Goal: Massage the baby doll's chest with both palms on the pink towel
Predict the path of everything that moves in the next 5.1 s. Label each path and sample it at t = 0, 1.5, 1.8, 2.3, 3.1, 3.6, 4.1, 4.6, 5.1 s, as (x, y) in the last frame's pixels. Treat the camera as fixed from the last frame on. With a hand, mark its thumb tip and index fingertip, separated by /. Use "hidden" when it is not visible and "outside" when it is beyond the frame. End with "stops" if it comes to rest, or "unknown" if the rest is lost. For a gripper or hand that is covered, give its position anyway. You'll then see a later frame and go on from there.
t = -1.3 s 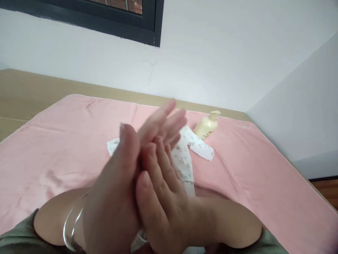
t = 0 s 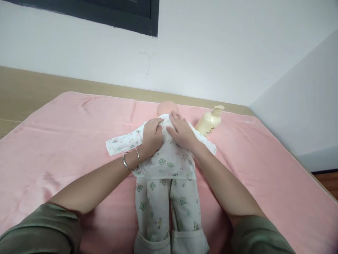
left hand: (159, 125)/(163, 120) (160, 126)/(164, 122) (160, 127)/(163, 119) (164, 127)/(164, 120) (170, 137)/(171, 128) (168, 132)/(167, 128) (165, 126)/(162, 129) (164, 125)/(162, 130) (166, 131)/(166, 133)
right hand: (167, 127)/(167, 116) (162, 139)/(162, 125) (168, 125)/(170, 114) (169, 124)/(177, 114) (172, 124)/(177, 118) (171, 124)/(175, 118) (171, 127)/(170, 124) (170, 127)/(171, 127) (171, 124)/(172, 123)

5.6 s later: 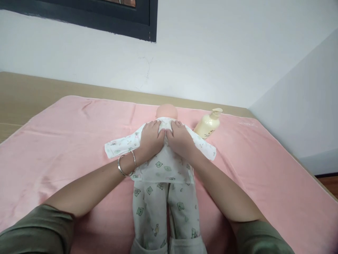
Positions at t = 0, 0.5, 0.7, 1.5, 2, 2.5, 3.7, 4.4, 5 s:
left hand: (161, 128)/(163, 126) (163, 130)/(164, 129) (166, 133)/(166, 128) (165, 133)/(166, 132) (166, 135)/(165, 136) (162, 129)/(162, 133) (161, 129)/(162, 135) (162, 128)/(163, 127) (161, 129)/(163, 127)
right hand: (168, 129)/(169, 126) (168, 127)/(171, 126) (169, 126)/(172, 126) (171, 127)/(172, 126) (173, 127)/(174, 128) (170, 135)/(168, 139) (167, 133)/(170, 124) stops

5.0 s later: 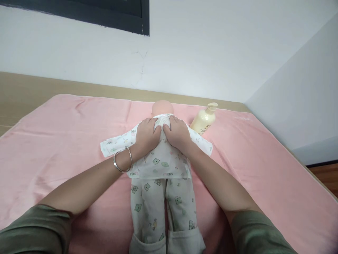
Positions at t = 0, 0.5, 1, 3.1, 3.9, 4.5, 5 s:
left hand: (158, 125)/(160, 124) (158, 125)/(160, 125) (156, 124)/(158, 129) (155, 123)/(157, 127) (156, 123)/(157, 127) (158, 126)/(157, 131) (159, 126)/(159, 125)
right hand: (166, 123)/(167, 120) (166, 124)/(169, 117) (162, 131)/(167, 120) (164, 133)/(163, 125) (163, 129)/(165, 127) (165, 129)/(165, 133) (166, 123)/(171, 125)

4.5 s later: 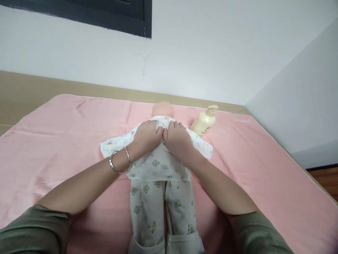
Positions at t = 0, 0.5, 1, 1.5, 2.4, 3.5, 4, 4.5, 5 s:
left hand: (159, 128)/(158, 133) (159, 128)/(159, 127) stops
right hand: (165, 131)/(166, 134) (167, 125)/(171, 126) (168, 124)/(164, 117) (169, 125)/(166, 115) (168, 125)/(165, 115) (200, 103)/(203, 95) (200, 104)/(202, 101) (199, 108)/(200, 101) (192, 113)/(194, 106)

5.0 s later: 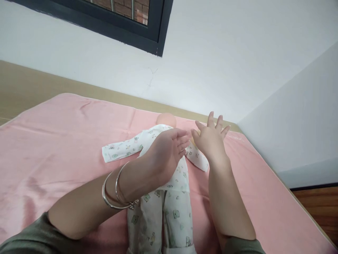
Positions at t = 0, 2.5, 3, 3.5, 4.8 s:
baby doll in patterned pajamas: (163, 187) (163, 187) (162, 179) (161, 174) (161, 175)

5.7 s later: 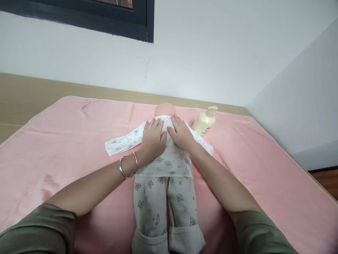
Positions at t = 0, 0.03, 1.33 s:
right hand: (169, 126)/(172, 116) (169, 127)/(172, 117) (167, 133)/(169, 122)

